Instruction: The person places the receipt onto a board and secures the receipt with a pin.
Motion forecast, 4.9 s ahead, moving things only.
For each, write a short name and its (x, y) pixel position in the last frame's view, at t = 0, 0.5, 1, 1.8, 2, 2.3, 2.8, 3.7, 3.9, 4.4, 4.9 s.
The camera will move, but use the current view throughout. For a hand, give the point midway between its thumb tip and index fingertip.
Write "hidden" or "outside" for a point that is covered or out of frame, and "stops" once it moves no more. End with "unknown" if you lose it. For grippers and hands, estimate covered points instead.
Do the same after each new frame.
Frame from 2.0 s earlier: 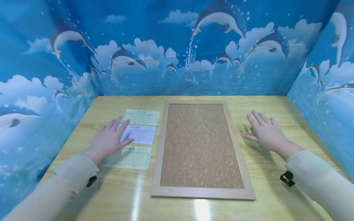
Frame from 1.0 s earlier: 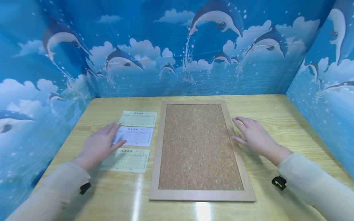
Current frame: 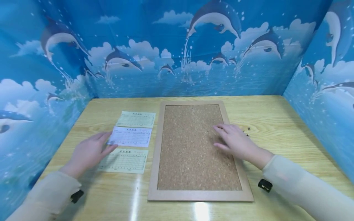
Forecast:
left hand: (113, 139) (111, 141) (108, 145) (110, 150) (109, 150) (108, 151) (107, 152) stops
right hand: (213, 135) (204, 139) (193, 143) (173, 151) (170, 152) (166, 154) (159, 156) (149, 161) (149, 162) (149, 165) (148, 165)

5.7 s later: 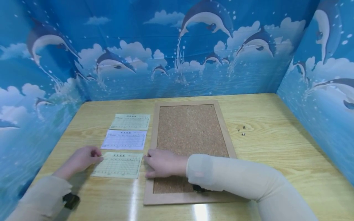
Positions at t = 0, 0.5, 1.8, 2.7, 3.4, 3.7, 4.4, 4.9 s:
pale green paper receipt: (118, 165) (116, 161) (113, 166) (120, 164) (122, 163) (124, 160) (127, 160) (130, 160)
left hand: (100, 159) (96, 158) (93, 160) (102, 160) (104, 161) (105, 160) (107, 159) (110, 157)
right hand: (144, 168) (145, 168) (146, 167) (145, 166) (148, 164) (147, 160) (151, 156) (154, 155)

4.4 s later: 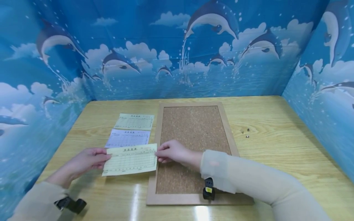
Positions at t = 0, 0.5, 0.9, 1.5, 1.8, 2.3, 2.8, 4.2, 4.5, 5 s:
pale green paper receipt: (131, 160) (133, 159) (138, 158) (144, 159) (147, 157) (152, 158) (161, 155) (173, 155) (176, 154) (184, 153)
left hand: (111, 158) (114, 156) (118, 156) (122, 154) (124, 155) (128, 156) (136, 154) (148, 155) (152, 154) (160, 153)
right hand: (155, 156) (158, 155) (162, 156) (168, 156) (171, 154) (177, 153) (185, 151) (196, 152) (200, 152) (207, 149)

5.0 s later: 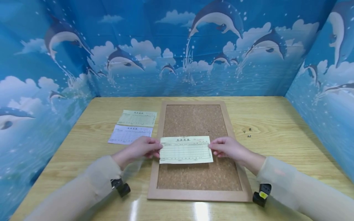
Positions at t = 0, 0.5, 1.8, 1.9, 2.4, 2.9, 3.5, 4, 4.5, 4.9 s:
pale green paper receipt: (185, 150) (190, 148) (193, 144) (193, 143) (194, 138) (194, 135) (196, 132) (197, 129) (197, 126) (197, 124)
left hand: (162, 149) (166, 150) (170, 152) (170, 151) (171, 146) (172, 142) (174, 139) (175, 135) (175, 134) (176, 131)
right hand: (209, 147) (213, 146) (215, 147) (215, 146) (216, 143) (216, 139) (217, 136) (218, 132) (218, 129) (218, 127)

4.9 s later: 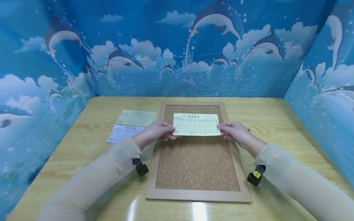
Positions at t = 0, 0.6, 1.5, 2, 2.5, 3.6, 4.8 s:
pale green paper receipt: (196, 125) (200, 122) (197, 118) stops
left hand: (175, 131) (179, 129) (177, 125) (176, 123) (178, 122) (175, 120) (200, 131)
right hand: (217, 127) (220, 125) (217, 120) (216, 118) stops

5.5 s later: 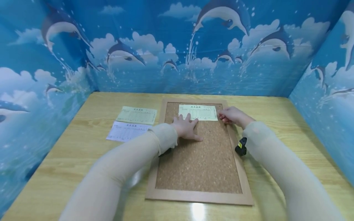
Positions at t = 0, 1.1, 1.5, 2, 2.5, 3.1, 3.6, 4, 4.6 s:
right hand: (218, 115) (211, 120) (211, 121) (214, 123) (220, 121) (229, 118) (235, 120) (238, 122) (242, 125)

